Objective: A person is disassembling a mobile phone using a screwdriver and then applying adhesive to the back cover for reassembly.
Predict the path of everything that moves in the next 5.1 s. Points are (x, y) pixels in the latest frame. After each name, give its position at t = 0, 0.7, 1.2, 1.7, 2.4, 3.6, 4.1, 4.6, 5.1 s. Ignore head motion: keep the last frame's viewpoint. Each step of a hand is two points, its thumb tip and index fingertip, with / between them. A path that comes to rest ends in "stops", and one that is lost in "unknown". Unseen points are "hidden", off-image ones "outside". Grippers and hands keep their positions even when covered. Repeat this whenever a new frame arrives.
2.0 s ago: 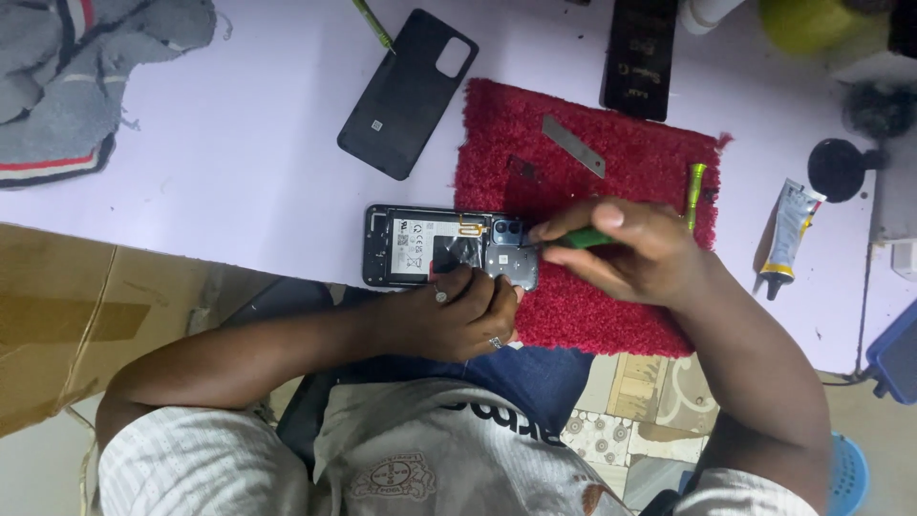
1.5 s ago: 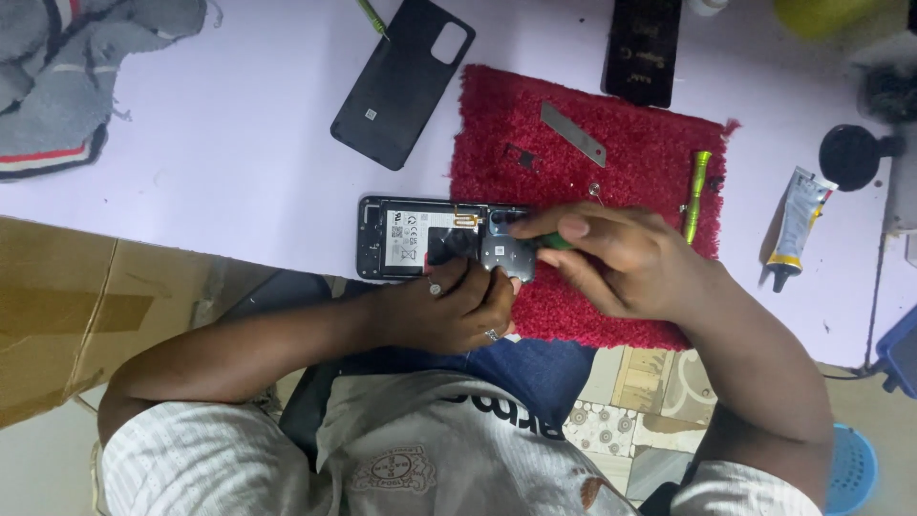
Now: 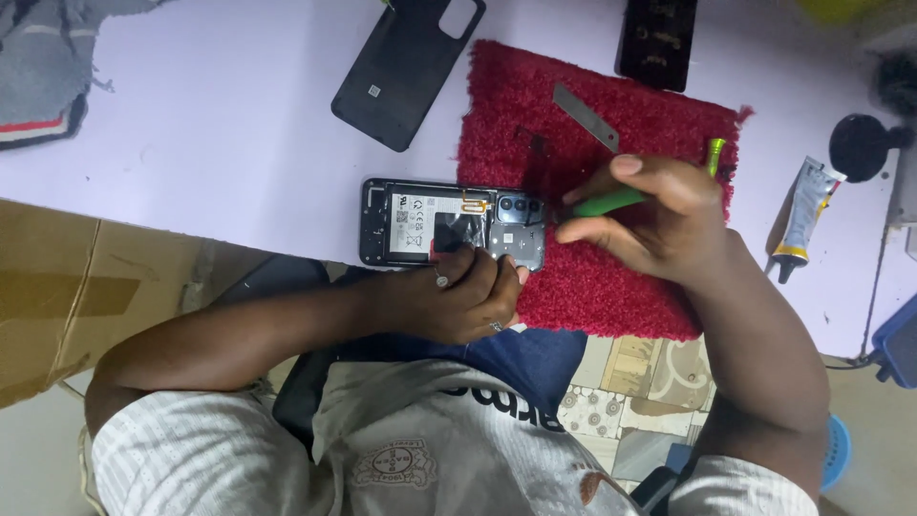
opened black smartphone: (451, 225) (456, 226) (454, 228) (455, 222) (464, 220) (446, 244) (495, 198) (499, 174) (497, 173)
dark green screwdriver: (599, 205) (602, 209) (602, 193) (675, 110) (679, 123) (689, 129) (726, 128) (650, 189) (625, 200)
left hand: (516, 305)/(513, 273) (527, 308)/(521, 276) (511, 296)/(515, 276) (529, 350)/(542, 269) (529, 307)/(543, 288) (449, 289)/(465, 155) (489, 191)/(461, 121) (476, 234)/(511, 179) (469, 295)/(515, 205)
right hand: (566, 234)/(606, 168) (588, 276)/(627, 174) (572, 213)/(617, 138) (632, 114)/(701, 42) (636, 130)/(694, 61) (646, 136)/(712, 61) (682, 130)/(780, 55) (611, 206)/(697, 135) (593, 225)/(661, 151)

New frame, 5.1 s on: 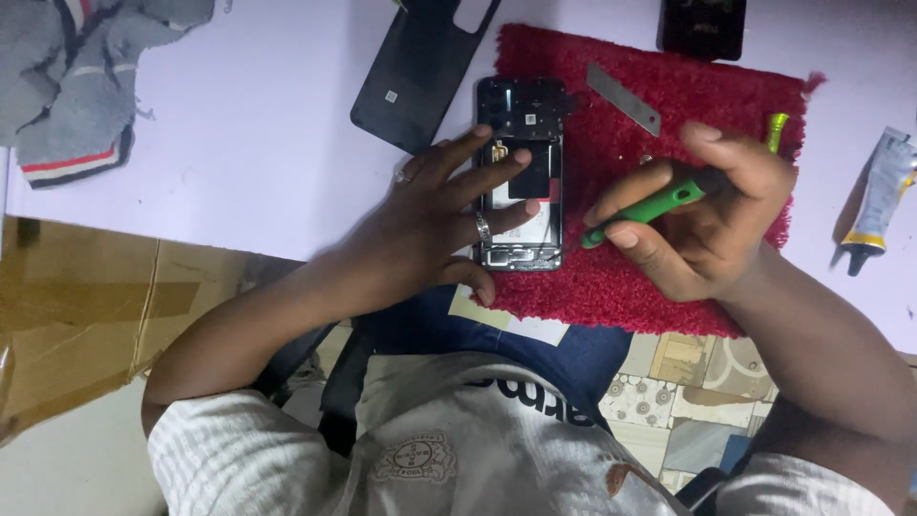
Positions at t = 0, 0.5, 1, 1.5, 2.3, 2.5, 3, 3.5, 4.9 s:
dark green screwdriver: (652, 206) (629, 223) (595, 224) (579, 221) (579, 219) (579, 220) (580, 222) (582, 244) (494, 257)
left hand: (497, 298)/(538, 209) (495, 274)/(538, 210) (495, 287)/(539, 210) (491, 292)/(525, 219) (492, 293)/(532, 211) (494, 294)/(538, 211) (493, 290)/(522, 218) (494, 296)/(532, 216) (488, 282)/(530, 211)
right hand: (619, 231)/(690, 154) (602, 246)/(675, 171) (575, 238)/(650, 178) (559, 240)/(626, 176) (562, 236)/(625, 174) (566, 237)/(624, 177) (561, 240)/(627, 183) (554, 262)/(626, 202) (501, 272)/(482, 241)

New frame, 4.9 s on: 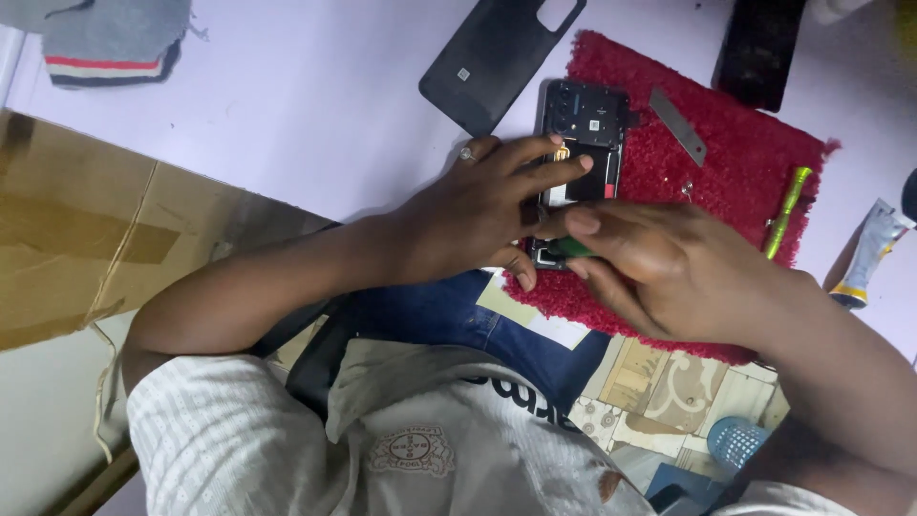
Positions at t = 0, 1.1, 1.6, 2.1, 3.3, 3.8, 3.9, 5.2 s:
dark green screwdriver: (573, 248) (591, 238) (584, 239) (599, 220) (608, 229) (606, 220) (614, 202) (619, 253)
left hand: (524, 278)/(590, 213) (527, 292)/(584, 206) (528, 285)/(591, 210) (529, 290)/(583, 207) (528, 288)/(553, 232) (526, 291)/(535, 237) (528, 289)/(520, 238) (532, 287)/(528, 253)
right hand: (570, 265)/(572, 229) (587, 275)/(599, 212) (585, 259)/(585, 207) (573, 281)/(612, 196) (591, 256)/(627, 198) (567, 262)/(620, 183) (569, 235)/(638, 148) (575, 242)/(562, 249)

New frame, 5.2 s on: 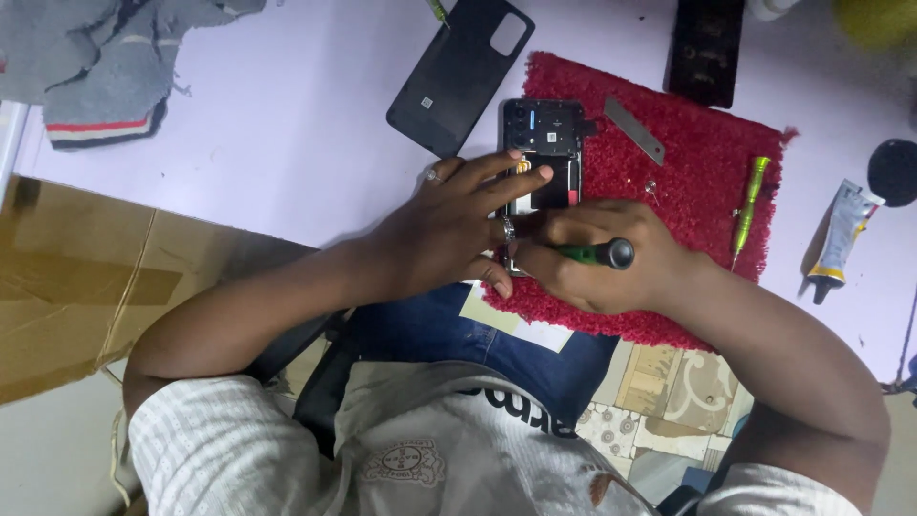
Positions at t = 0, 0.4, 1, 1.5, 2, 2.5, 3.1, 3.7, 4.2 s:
opened black smartphone: (543, 188) (544, 190) (542, 189) (540, 194) (537, 184) (527, 180) (530, 179) (535, 206) (537, 207)
dark green screwdriver: (585, 254) (661, 168) (661, 98) (660, 109) (648, 93) (648, 118) stops
left hand: (508, 293)/(503, 261) (514, 295)/(559, 219) (509, 297)/(556, 215) (511, 288)/(552, 223) (504, 277)/(546, 215) (487, 258)/(534, 189) (494, 264)/(530, 190) (508, 323)/(524, 237) (506, 353)/(531, 288)
right hand: (540, 247)/(528, 255) (594, 234)/(588, 199) (620, 128)/(640, 119) (613, 138)/(635, 122) (616, 169)/(658, 131) (472, 270)/(569, 187) (446, 285)/(535, 218) outside outside

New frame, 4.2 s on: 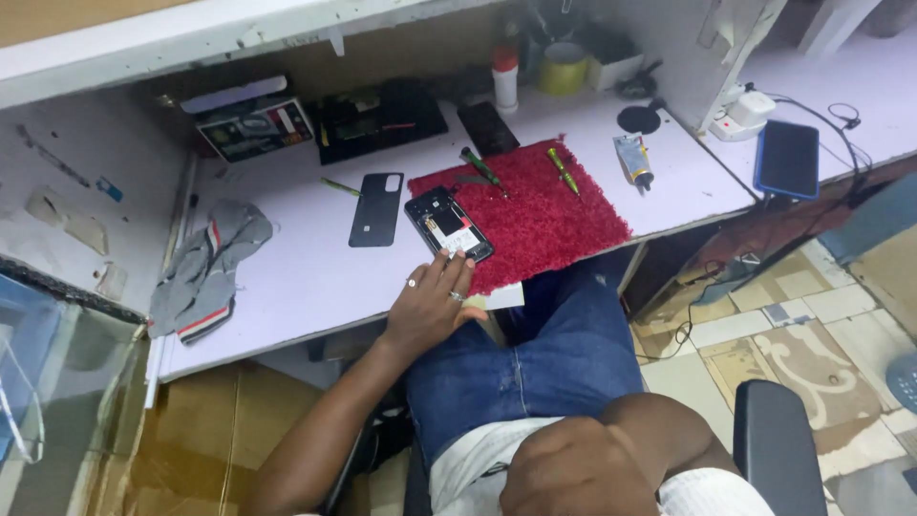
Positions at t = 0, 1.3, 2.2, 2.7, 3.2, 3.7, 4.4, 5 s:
dark gray phone back cover: (375, 209) (375, 209) (370, 213) (479, 198) (578, 214) (575, 225) (586, 220) (586, 220)
yellow and silver glue tube: (633, 161) (633, 161) (633, 161) (633, 161) (633, 161) (627, 155) (605, 216) (604, 215)
left hand: (489, 317)/(472, 264) (472, 300)/(446, 245) (381, 243)/(367, 234) (464, 225)/(466, 208) (564, 243)/(573, 227) (559, 246)/(559, 239) (554, 232)/(554, 199) (556, 236)/(545, 219)
right hand: outside (548, 340)/(580, 329) (542, 334)/(543, 334) (538, 339)/(542, 338) (598, 322)/(614, 318) (622, 159)/(637, 150) (583, 236)/(576, 236) (592, 176)/(584, 202)

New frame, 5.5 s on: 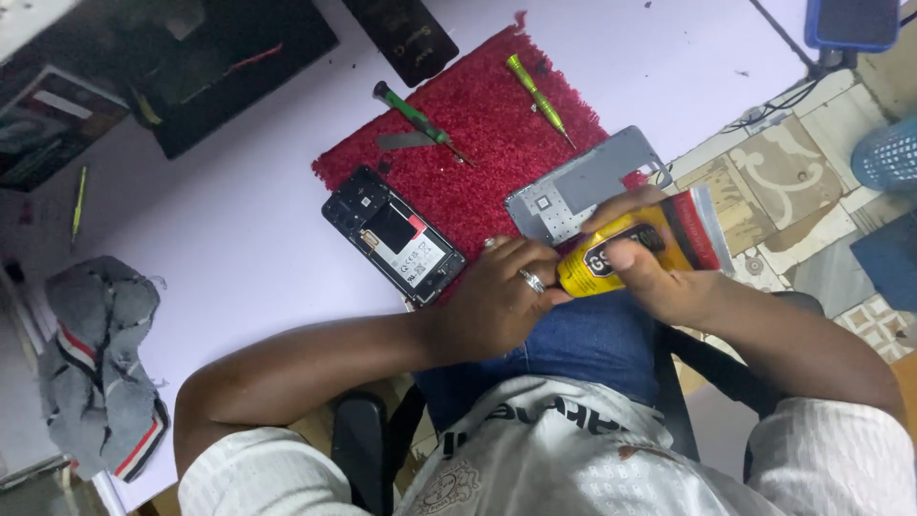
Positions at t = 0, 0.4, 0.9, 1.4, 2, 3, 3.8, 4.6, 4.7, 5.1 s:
dark gray phone back cover: (585, 186) (585, 186) (585, 186) (585, 186) (589, 194) (594, 289) (507, 205) (517, 212) stops
yellow and silver glue tube: (638, 245) (657, 253) (765, 144) (643, 236) (680, 92) (667, 227) (614, 277) (581, 308) stops
left hand: (575, 298)/(558, 280) (570, 332)/(569, 299) (535, 261)/(554, 317) (547, 262)/(553, 266) (535, 222)/(526, 237) (562, 276)/(582, 262) (457, 199)/(555, 207) (472, 202)/(559, 243) stops
right hand: (614, 245)/(589, 215) (617, 251)/(575, 242) (745, 122)/(708, 128) (620, 220)/(584, 214) (663, 79)/(667, 76) (630, 232)/(605, 232) (604, 275)/(577, 247) (581, 305)/(563, 281) (577, 304)/(561, 278) (576, 306)/(555, 280)

